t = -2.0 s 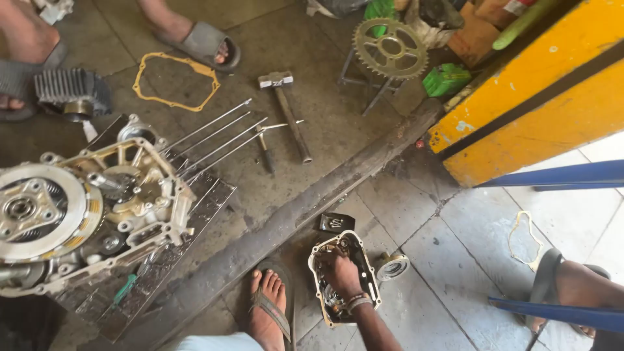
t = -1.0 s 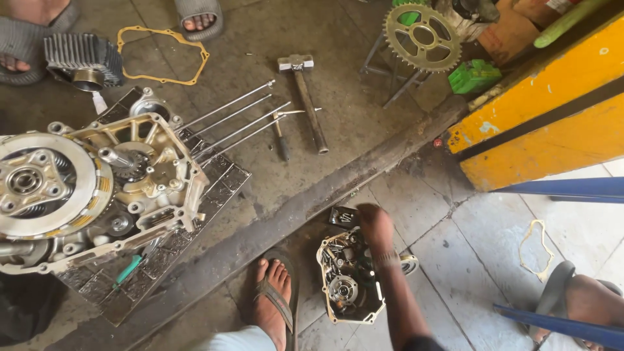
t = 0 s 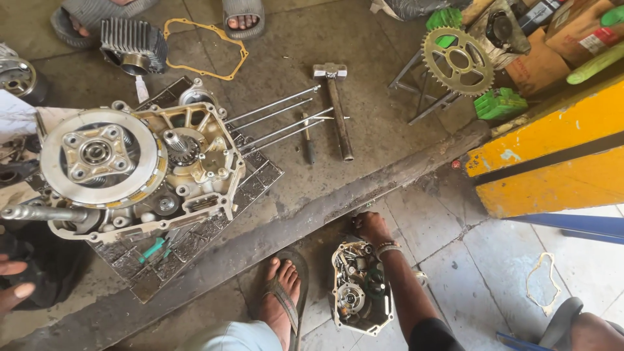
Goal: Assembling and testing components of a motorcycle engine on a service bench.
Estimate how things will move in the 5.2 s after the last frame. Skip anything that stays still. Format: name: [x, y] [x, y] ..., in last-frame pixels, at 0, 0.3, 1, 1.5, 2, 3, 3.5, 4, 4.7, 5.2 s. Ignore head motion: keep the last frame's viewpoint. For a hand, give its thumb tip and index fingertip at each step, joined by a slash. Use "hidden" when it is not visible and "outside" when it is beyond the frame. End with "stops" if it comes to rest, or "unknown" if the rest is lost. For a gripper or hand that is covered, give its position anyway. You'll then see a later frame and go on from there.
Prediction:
bunch of small metal bolts: hidden hidden hidden hidden [311, 203] [68, 140] [70, 153] hidden hidden hidden
left hand: [274, 280]/[275, 262] [253, 274]/[260, 265] [48, 289]/[45, 265] [18, 314]/[18, 292] outside/[35, 339] [159, 263]/[185, 293] unknown
right hand: [355, 228]/[352, 223] [357, 221]/[361, 218] [373, 220]/[370, 217] [362, 217]/[370, 217] [319, 208]/[316, 194] [97, 154]/[75, 132] [94, 147]/[72, 126] [80, 154]/[51, 140] [83, 154]/[63, 139] [81, 163]/[54, 147]

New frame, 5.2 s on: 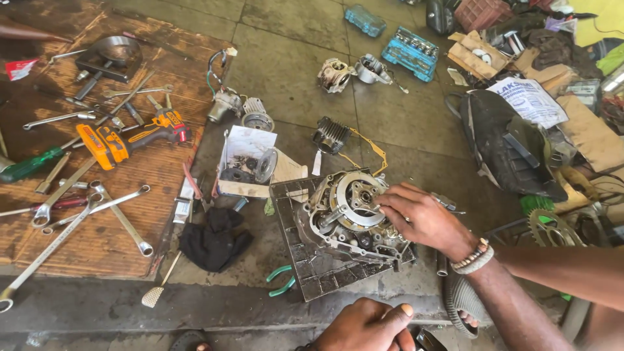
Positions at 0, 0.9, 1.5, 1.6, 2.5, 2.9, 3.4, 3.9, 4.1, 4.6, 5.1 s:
bunch of small metal bolts: hidden hidden [335, 262] [336, 266] [356, 283] [357, 289] [349, 268] [340, 246] [351, 228] [329, 216] [328, 218]
left hand: [409, 309]/[401, 349] [395, 299]/[396, 334] [329, 232]/[349, 247] [327, 230]/[349, 247] [358, 242]/[377, 273] [361, 246]/[378, 281] [338, 252]/[346, 261] [339, 237]/[347, 231] [347, 227]/[352, 215] [318, 216]/[324, 216] [317, 217]/[324, 219]
right hand: [385, 215]/[377, 202] [368, 206]/[387, 206] [359, 266]/[357, 252] [352, 278]/[348, 260] [392, 203]/[373, 184] [385, 196]/[373, 187] [364, 189]/[381, 193] [357, 238]/[361, 229] [363, 240]/[357, 229] [362, 210]/[357, 199] [359, 211]/[358, 204]

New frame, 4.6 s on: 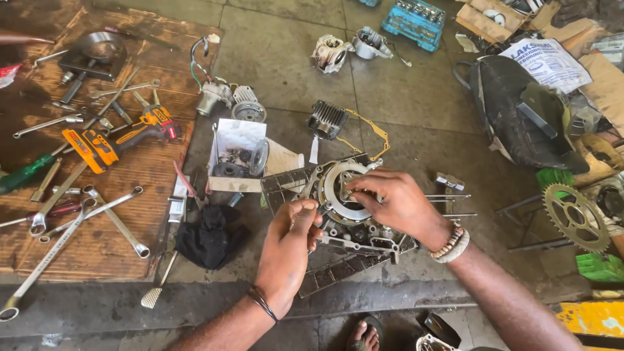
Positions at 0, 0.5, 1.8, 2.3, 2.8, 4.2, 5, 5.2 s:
black cloth rag: [215, 238] [215, 238] [215, 238] [215, 238] [215, 238] [215, 238] [197, 213] [260, 194]
left hand: [308, 209]/[316, 209] [308, 211]/[317, 211] [301, 195]/[318, 193] [294, 190]/[310, 177] [294, 177]/[310, 151] [226, 144]/[250, 132] [229, 147]/[241, 125] [228, 171]/[235, 143]
right hand: [356, 200]/[351, 189] [354, 201]/[353, 194] [344, 192]/[356, 185] outside [326, 191]/[323, 177] [333, 172]/[353, 171] unknown

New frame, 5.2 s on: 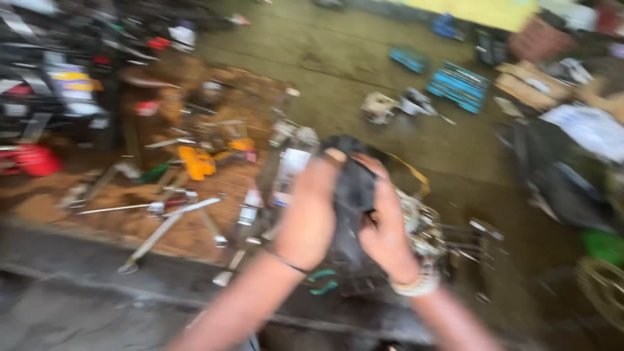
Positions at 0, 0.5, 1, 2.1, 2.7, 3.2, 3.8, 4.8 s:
black cloth rag: [351, 195] [327, 212] [299, 224] [245, 254] hidden hidden hidden hidden
orange cordless impact driver: [218, 156] [218, 156] [218, 156] [218, 156] [220, 157] [262, 155] [424, 203] [469, 209]
left hand: [327, 180]/[331, 163] [324, 223]/[306, 194] [293, 244]/[303, 237] [241, 228]/[254, 234] [245, 167]/[239, 161] [275, 161]/[272, 147] [419, 203]/[411, 198] [379, 225]/[391, 186]
right hand: [362, 209]/[353, 168] [319, 236]/[324, 224] [308, 232]/[310, 221] [253, 255]/[257, 236] unknown

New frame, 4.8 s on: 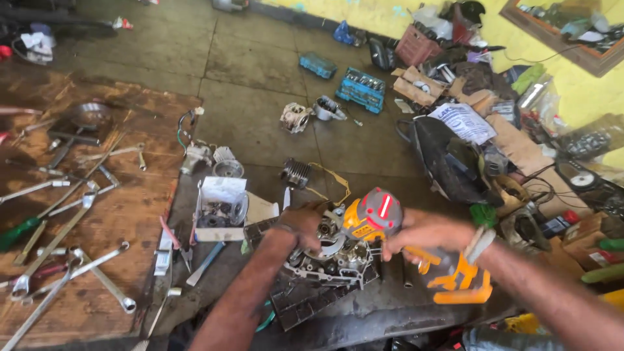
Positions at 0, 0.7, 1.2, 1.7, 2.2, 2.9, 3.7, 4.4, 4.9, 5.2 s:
orange cordless impact driver: [409, 244] [394, 201] [383, 191] [376, 193] [359, 167] [395, 168] [389, 180] [384, 176] [381, 188] [375, 190]
left hand: [317, 253]/[323, 203] [312, 259]/[321, 208] [314, 261]/[313, 206] [318, 259]/[302, 205] [317, 258]/[305, 211] [317, 258]/[302, 208] [317, 258]/[302, 205] [317, 259]/[302, 209] [317, 258]/[303, 202] [315, 261]/[296, 206]
right hand: [389, 246]/[382, 240] [391, 223]/[381, 207] [385, 211]/[371, 204] [369, 210]/[362, 195] [363, 196]/[349, 177] [388, 193]/[374, 174] [390, 205]/[385, 189] [384, 201]/[377, 177] [382, 214]/[381, 198] [380, 210]/[368, 192]

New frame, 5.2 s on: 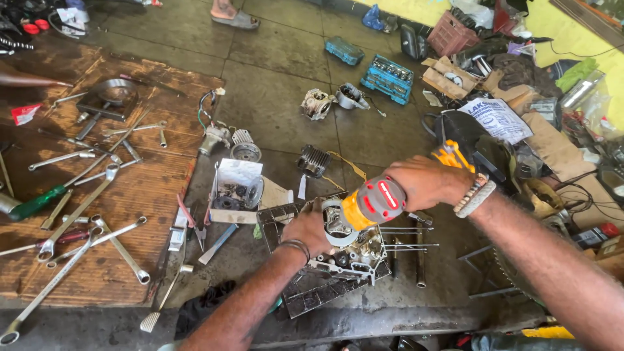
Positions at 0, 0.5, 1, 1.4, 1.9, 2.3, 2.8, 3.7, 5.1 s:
orange cordless impact driver: [402, 190] [392, 184] [415, 175] [419, 178] [415, 176] [411, 176] [412, 184] [396, 179] [414, 179]
right hand: [402, 209]/[390, 189] [390, 206]/[374, 181] [410, 200]/[395, 178] [409, 203]/[409, 183] [406, 198]/[385, 177] [405, 193]/[402, 174] [407, 207]/[399, 191] [389, 203]/[365, 187] [404, 206]/[378, 187]

